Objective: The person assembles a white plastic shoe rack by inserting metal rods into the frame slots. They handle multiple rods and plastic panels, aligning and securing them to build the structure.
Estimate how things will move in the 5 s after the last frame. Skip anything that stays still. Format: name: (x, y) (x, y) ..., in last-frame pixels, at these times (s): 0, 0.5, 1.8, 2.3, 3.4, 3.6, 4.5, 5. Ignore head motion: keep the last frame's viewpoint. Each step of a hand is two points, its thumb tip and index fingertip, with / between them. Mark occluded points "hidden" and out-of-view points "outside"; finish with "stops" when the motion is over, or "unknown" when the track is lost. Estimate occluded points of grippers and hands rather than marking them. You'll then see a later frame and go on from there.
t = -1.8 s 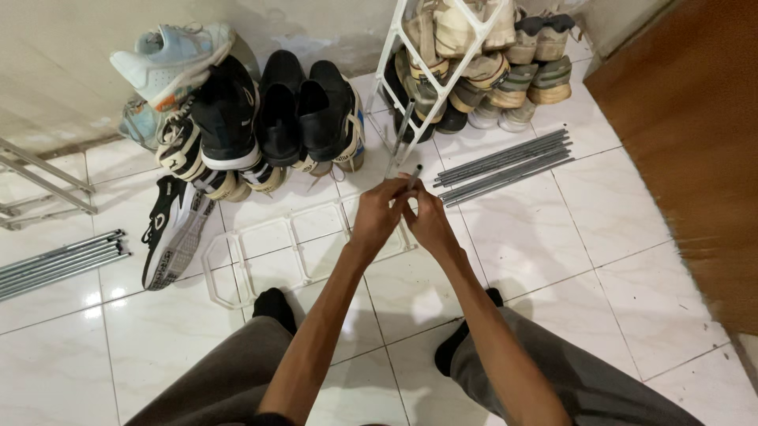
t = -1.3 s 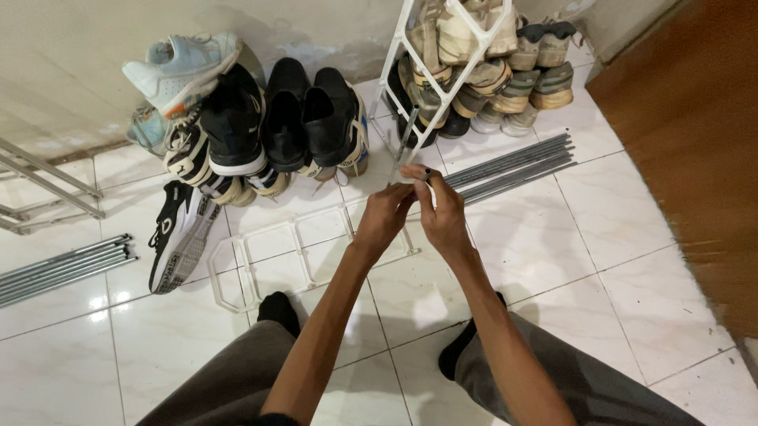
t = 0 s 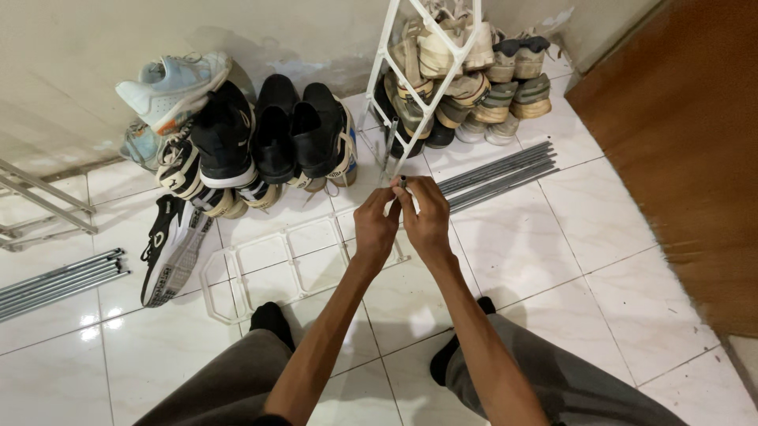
white plastic rack side panel: (303, 259) (303, 259) (303, 259) (303, 259) (303, 259) (303, 259) (269, 264) (298, 269)
grey metal rod: (387, 151) (387, 151) (387, 151) (387, 151) (387, 151) (387, 151) (431, 200) (385, 163)
grey metal rod: (397, 199) (400, 197) (403, 194) (406, 195) (392, 202) (397, 202) (406, 196) (415, 208)
left hand: (400, 198)/(398, 187) (402, 198)/(402, 188) (402, 195)/(398, 182) (411, 191)/(408, 180) (388, 211)/(388, 202) (381, 215)/(382, 209) (375, 191)/(376, 180) (381, 189)/(375, 168)
right hand: (398, 188)/(397, 182) (400, 187)/(406, 185) (401, 181)/(401, 174) (411, 180)/(412, 175) (393, 208)/(402, 189) (393, 200)/(396, 195) (447, 198)/(443, 195) (423, 200)/(422, 196)

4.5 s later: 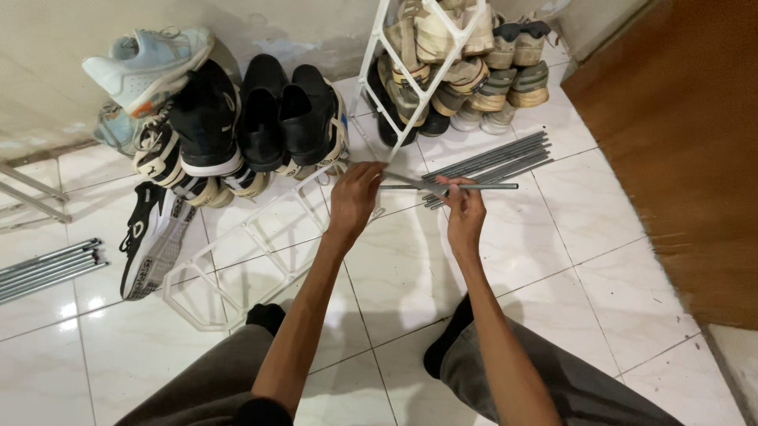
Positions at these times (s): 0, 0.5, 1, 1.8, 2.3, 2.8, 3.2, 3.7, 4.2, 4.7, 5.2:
white plastic rack side panel: (270, 251) (299, 256) (312, 248) (290, 259) (284, 241) (258, 236) (259, 236) (272, 248) (272, 248) (266, 231) (267, 207)
grey metal rod: (444, 187) (392, 148) (408, 145) (401, 164) (426, 178) (390, 212) (394, 222) (402, 233) (402, 233) (395, 219) (393, 202)
grey metal rod: (415, 182) (425, 195) (425, 187) (428, 179) (428, 186) (394, 211) (399, 220) (405, 232) (405, 232) (397, 220) (398, 202)
grey metal rod: hidden hidden hidden hidden hidden hidden hidden (482, 178) (494, 195) (439, 191) (440, 215)
left hand: (380, 176)/(382, 165) (386, 175)/(380, 153) (394, 217)/(393, 197) (373, 298)/(381, 279) (373, 306)/(374, 288) (357, 279)/(336, 277) (356, 264)/(346, 258) (393, 256)/(386, 245) (385, 252)/(378, 244) (362, 263)/(354, 256) (356, 261)/(337, 249)
right hand: (454, 186)/(449, 182) (430, 187)/(428, 183) (413, 198)/(411, 193) (421, 190)/(416, 190) (424, 192)/(424, 187) (403, 219)/(404, 206) (419, 216)/(417, 214) (430, 215)/(428, 205) (446, 230)/(452, 232) (404, 222)/(400, 214) (395, 252)/(375, 252)

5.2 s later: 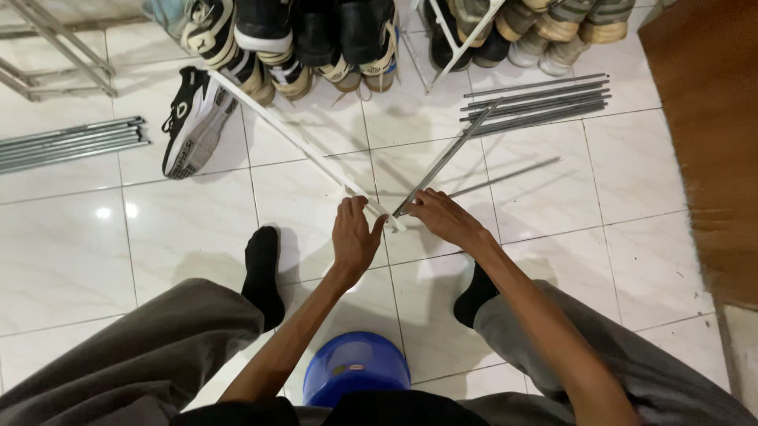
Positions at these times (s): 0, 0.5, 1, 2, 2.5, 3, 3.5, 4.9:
white plastic rack side panel: (303, 148) (312, 159) (311, 164) (305, 158) (313, 160) (321, 155) (317, 160) (308, 163)
grey metal rod: (441, 161) (444, 164) (444, 168) (437, 170) (445, 170) (450, 171) (451, 175) (445, 177)
grey metal rod: (445, 161) (449, 161) (452, 165) (444, 164) (456, 166) (463, 169) (458, 172) (449, 178)
grey metal rod: (486, 182) (486, 184) (495, 177) (503, 176) (483, 163) (484, 169) (473, 165) (467, 164)
left hand: (387, 220)/(369, 204) (402, 228)/(362, 200) (405, 233)/(382, 199) (408, 244)/(377, 203) (408, 249)/(379, 212) stops
right hand: (429, 216)/(407, 213) (409, 222)/(406, 219) (410, 224)/(407, 220) (417, 229)/(408, 223) (417, 233)/(407, 230) (409, 238)/(408, 234) (411, 240)/(409, 231) (415, 236)/(408, 228)

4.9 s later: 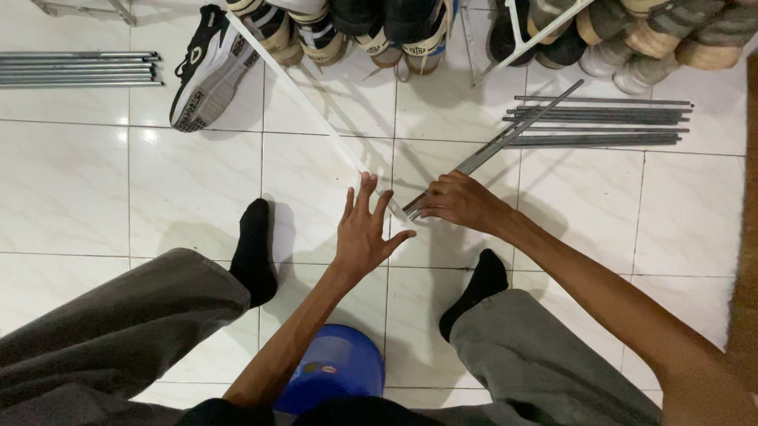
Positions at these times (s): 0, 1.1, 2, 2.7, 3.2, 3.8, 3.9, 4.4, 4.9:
right hand: (426, 218)/(420, 208) (416, 226)/(424, 212) (426, 211)/(431, 212) (428, 221)/(423, 214) (423, 219)/(429, 223) (422, 223)/(418, 214) (422, 224)/(418, 216) (417, 216)/(423, 222) (410, 220)/(423, 211)

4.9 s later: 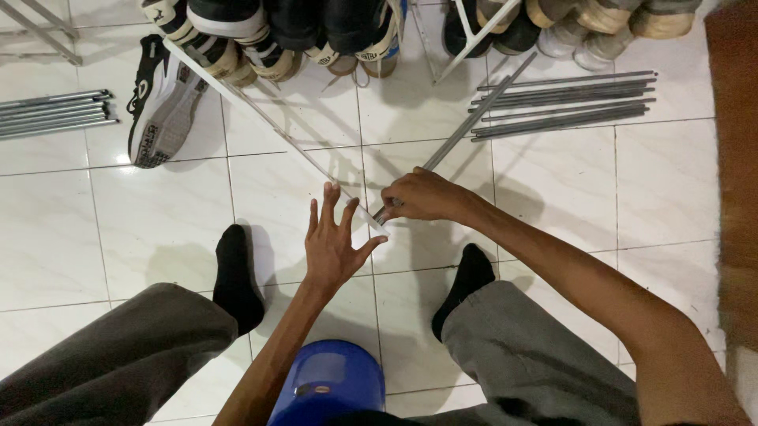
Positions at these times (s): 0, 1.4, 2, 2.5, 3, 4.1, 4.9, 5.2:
white plastic rack side panel: (278, 136) (258, 146) (240, 105) (248, 70) (257, 65) (221, 76) (182, 92) (182, 92)
grey metal rod: (435, 160) (410, 177) (392, 168) (397, 155) (373, 134) (377, 112) (389, 106) (389, 106)
grey metal rod: (443, 148) (414, 183) (407, 188) (390, 196) (368, 178) (370, 151) (390, 139) (390, 139)
grey metal rod: (458, 137) (419, 186) (428, 201) (403, 227) (372, 214) (374, 192) (388, 181) (388, 181)
left hand: (386, 240)/(354, 200) (295, 177)/(258, 158) (302, 176)/(271, 154) (316, 179)/(293, 160) (295, 166)/(281, 150) (338, 189)/(322, 184) (384, 143)/(377, 119) (386, 149)/(381, 125)
right hand: (384, 224)/(397, 213) (462, 25)/(489, 6) (394, 116)/(403, 103) (301, 171)/(297, 146) (298, 169)/(284, 144) (369, 145)/(362, 113) (476, 155)/(480, 148) (473, 155)/(473, 131)

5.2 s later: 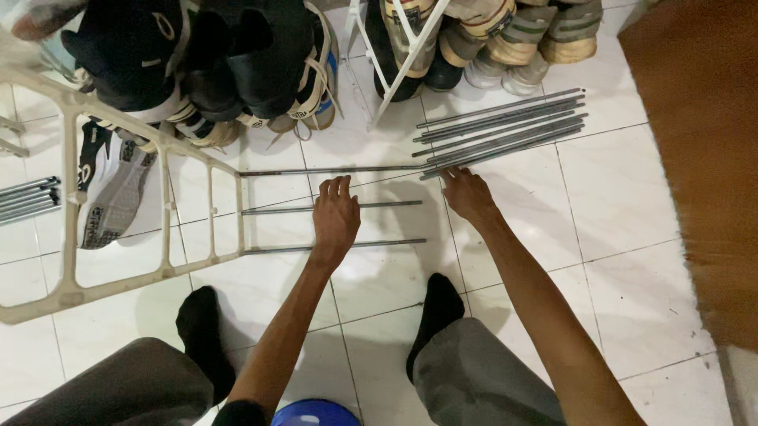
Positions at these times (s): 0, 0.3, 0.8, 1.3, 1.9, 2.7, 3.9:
white plastic rack side panel: (124, 195) (124, 195) (124, 195) (182, 178) (172, 198) (123, 190) (85, 179)
grey metal rod: (336, 170) (336, 170) (336, 170) (364, 172) (368, 177) (355, 171) (359, 172)
grey metal rod: (332, 207) (332, 207) (332, 207) (360, 207) (353, 214) (340, 209) (330, 213)
grey metal rod: (335, 246) (335, 246) (335, 246) (356, 246) (334, 253) (328, 250) (320, 255)
grey metal rod: hidden hidden (528, 155) (439, 176) (386, 178) (377, 167) (385, 144)
grey metal rod: (502, 154) (516, 160) (527, 162) (536, 178) stops
left hand: (355, 199)/(348, 177) (348, 200)/(340, 177) (327, 205)/(317, 183) (297, 197)/(261, 168) (291, 205)/(251, 168) (291, 206)/(249, 166) (262, 206)/(245, 162)
right hand: (446, 192)/(443, 169) (453, 189)/(449, 178) (457, 183)/(448, 174) (366, 194)/(347, 181) (287, 169)/(290, 164) (275, 167)/(271, 158) (277, 160)/(270, 149)

